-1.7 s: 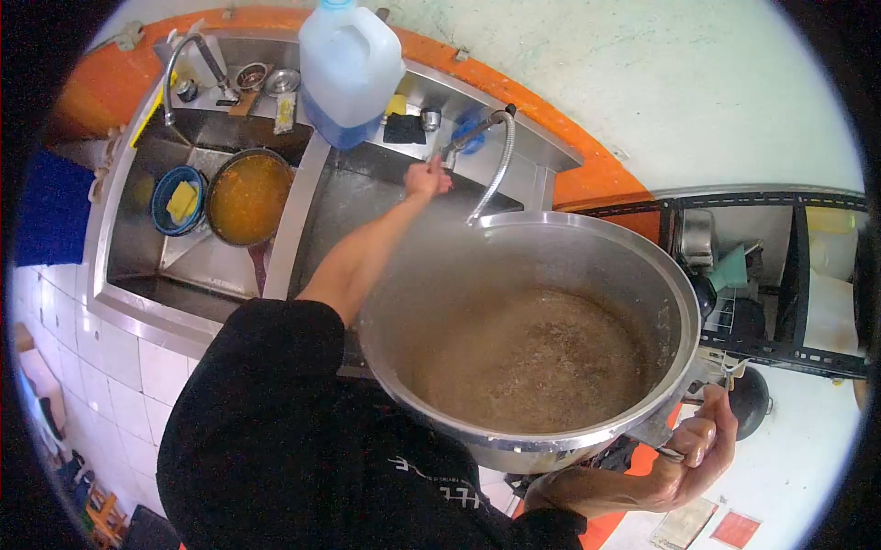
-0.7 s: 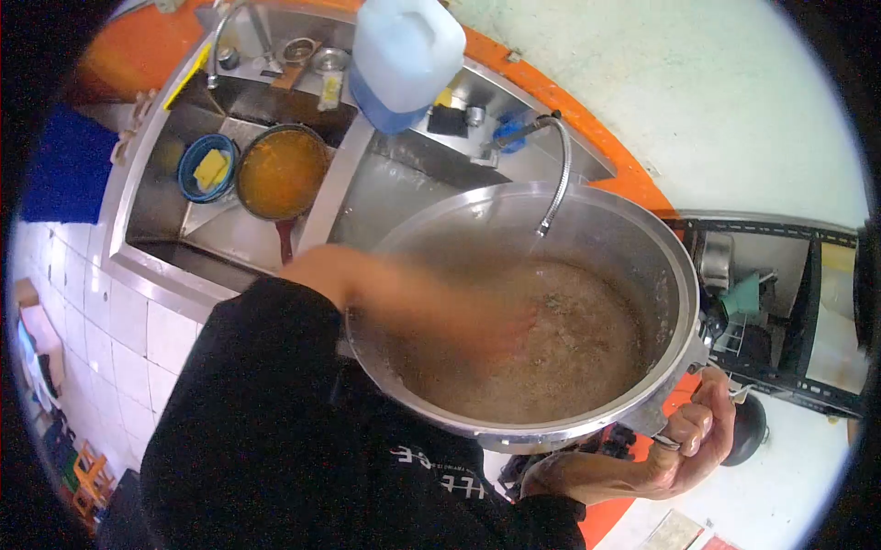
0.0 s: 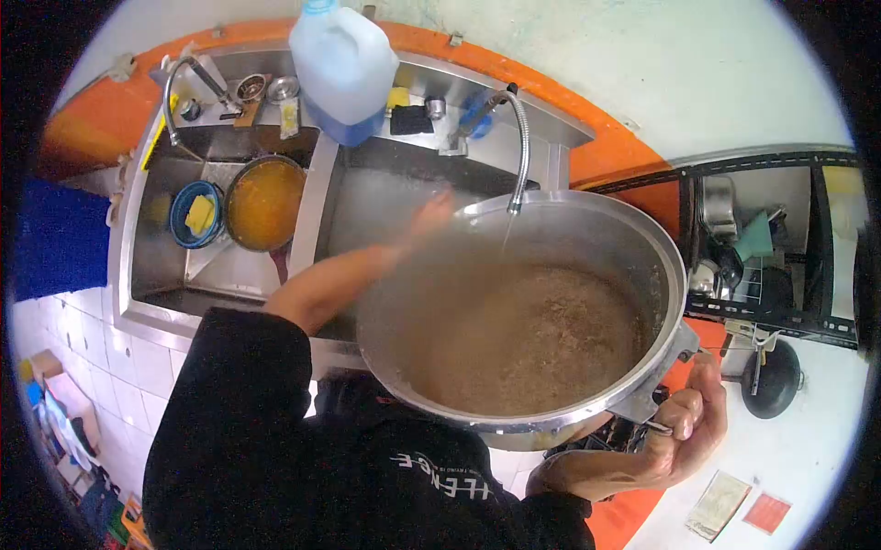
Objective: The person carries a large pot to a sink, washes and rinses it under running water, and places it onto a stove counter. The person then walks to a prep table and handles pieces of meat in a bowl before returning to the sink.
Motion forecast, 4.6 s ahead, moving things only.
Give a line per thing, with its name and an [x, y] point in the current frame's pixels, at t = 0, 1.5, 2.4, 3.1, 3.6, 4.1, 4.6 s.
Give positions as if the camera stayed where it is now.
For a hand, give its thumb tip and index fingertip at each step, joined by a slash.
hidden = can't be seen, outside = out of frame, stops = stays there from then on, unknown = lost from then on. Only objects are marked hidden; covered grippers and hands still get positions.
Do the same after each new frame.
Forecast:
large aluminium pot: [523, 319] [540, 336] [577, 350] [558, 408] outside outside [118, 505]
left hand: [446, 213]/[453, 203] [480, 159]/[479, 155] [502, 299]/[503, 304] [456, 271]/[460, 272] [265, 376]/[290, 352] outside/[145, 534] [133, 533]/[139, 531]
right hand: [714, 373]/[718, 385] [704, 382]/[711, 393] [763, 452]/[775, 440] unknown

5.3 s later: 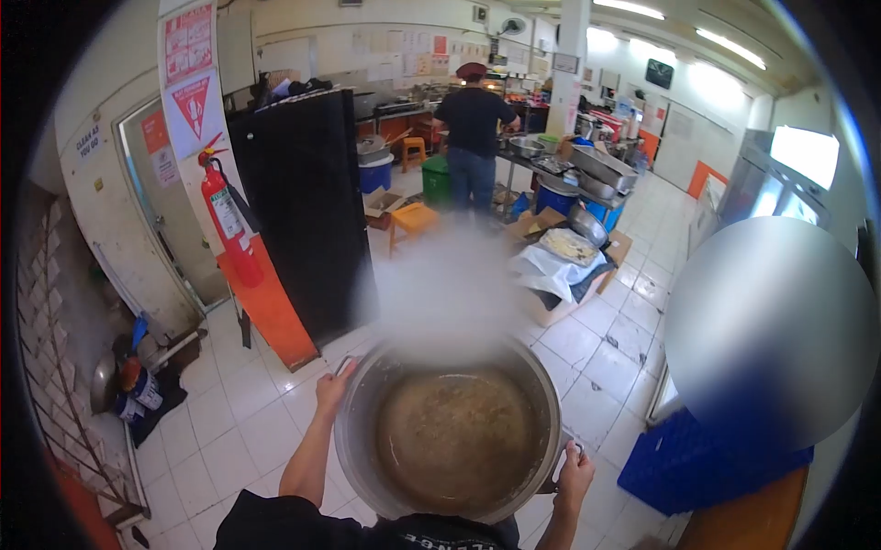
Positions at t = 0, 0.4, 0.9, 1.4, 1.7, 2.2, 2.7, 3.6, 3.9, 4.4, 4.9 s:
large aluminium pot: [449, 429] [464, 270] [440, 189] [413, 151] [390, 139] [365, 127] [355, 129] [373, 110] [393, 105] [419, 98] [430, 109]
left hand: [350, 366]/[341, 383] [394, 245]/[382, 260] [395, 183]/[388, 195] [380, 149]/[374, 159] [358, 147]/[356, 154] [341, 130]/[339, 134] [328, 131]/[327, 137] [363, 109]/[361, 112] [386, 103]/[384, 106] [412, 97]/[411, 101] [416, 108]/[415, 113]
right hand: [570, 448]/[562, 461] [544, 273]/[543, 288] [495, 181]/[493, 189] [449, 145]/[447, 150] [420, 127]/[419, 130] [390, 121]/[390, 125] [375, 118]/[375, 122] [383, 108]/[383, 110] [406, 104]/[403, 105] [432, 87]/[434, 90] [449, 98]/[452, 99]

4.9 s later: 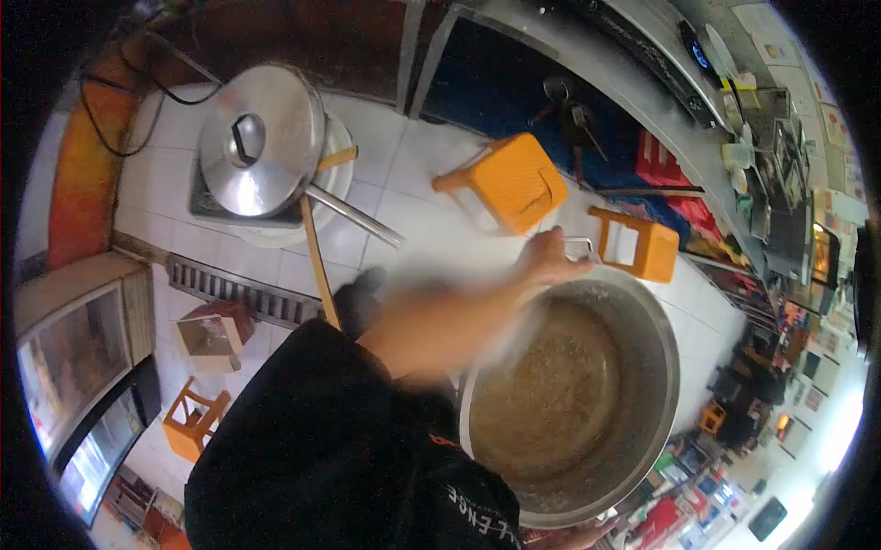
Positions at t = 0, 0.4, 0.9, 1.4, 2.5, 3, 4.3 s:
large aluminium pot: [567, 396] [668, 335] [812, 139] hidden hidden hidden hidden
left hand: [591, 266]/[559, 248] [651, 149]/[587, 134] unknown
right hand: [604, 518]/[607, 514] [723, 459]/[708, 442] unknown

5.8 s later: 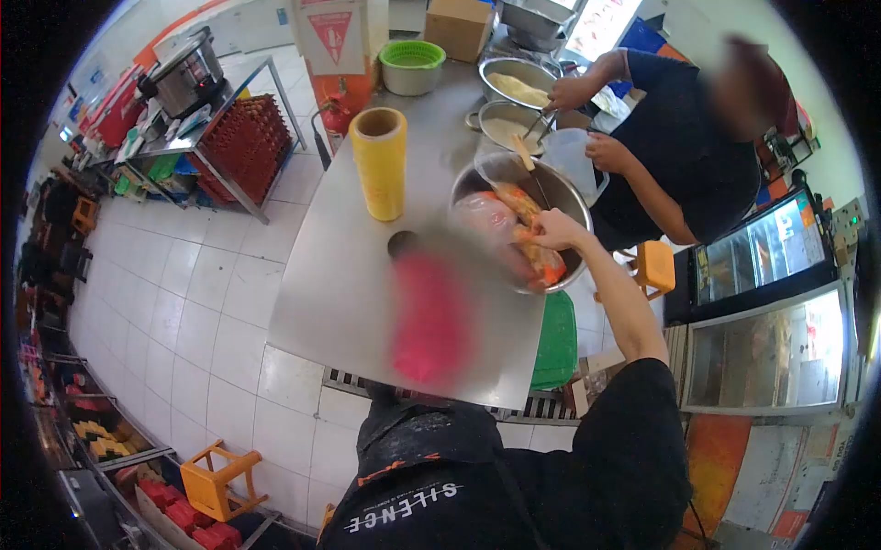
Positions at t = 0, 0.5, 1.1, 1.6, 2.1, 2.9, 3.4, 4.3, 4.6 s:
left hand: [357, 475]/[360, 479] [333, 442]/[332, 441] [360, 464]/[362, 466] [350, 446]/[349, 446] [366, 455]/[370, 458] [369, 462]/[374, 463] [356, 436]/[358, 436] [357, 443]/[361, 444] [354, 447]/[358, 446]
right hand: [533, 243]/[541, 237] [527, 264]/[554, 230] [542, 245]/[555, 227] [511, 253]/[510, 253] [535, 247]/[530, 235] [529, 258]/[534, 226] [488, 265]/[488, 259] [516, 202]/[525, 191] [519, 200]/[520, 190]

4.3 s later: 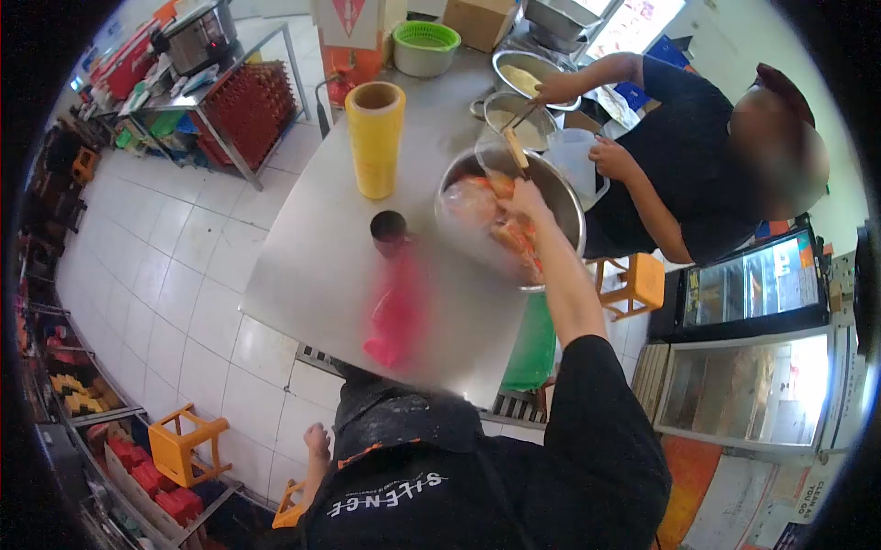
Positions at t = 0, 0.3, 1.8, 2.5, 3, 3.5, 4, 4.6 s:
left hand: [319, 423]/[323, 424] [316, 426]/[320, 425] [330, 418]/[334, 418] [329, 435]/[332, 438] [322, 411]/[324, 411] [330, 420]/[332, 420] [308, 401]/[309, 404] [321, 385]/[319, 386]
right hand: [509, 196]/[519, 186] [512, 193]/[515, 184] [525, 206]/[531, 199] [523, 249]/[537, 244] [531, 239]/[541, 229] [515, 217]/[519, 217] [561, 267]/[570, 271] [432, 481]/[413, 479]

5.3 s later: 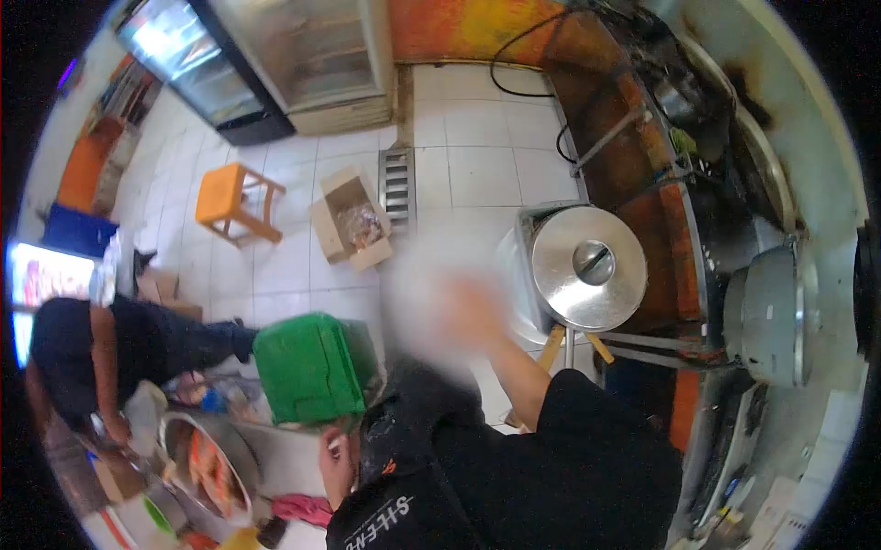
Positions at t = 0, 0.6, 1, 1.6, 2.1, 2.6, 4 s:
left hand: [347, 438]/[339, 430] [369, 179]/[368, 169] [409, 133]/[412, 129] [308, 195]/[311, 201] [323, 162]/[327, 172] [169, 117]/[173, 119] [114, 184]/[115, 189]
right hand: [441, 309]/[447, 288] [488, 304]/[494, 303] [465, 298]/[472, 304] [478, 96]/[478, 95] [299, 75]/[298, 76] [159, 106]/[159, 112] [148, 122]/[150, 122]

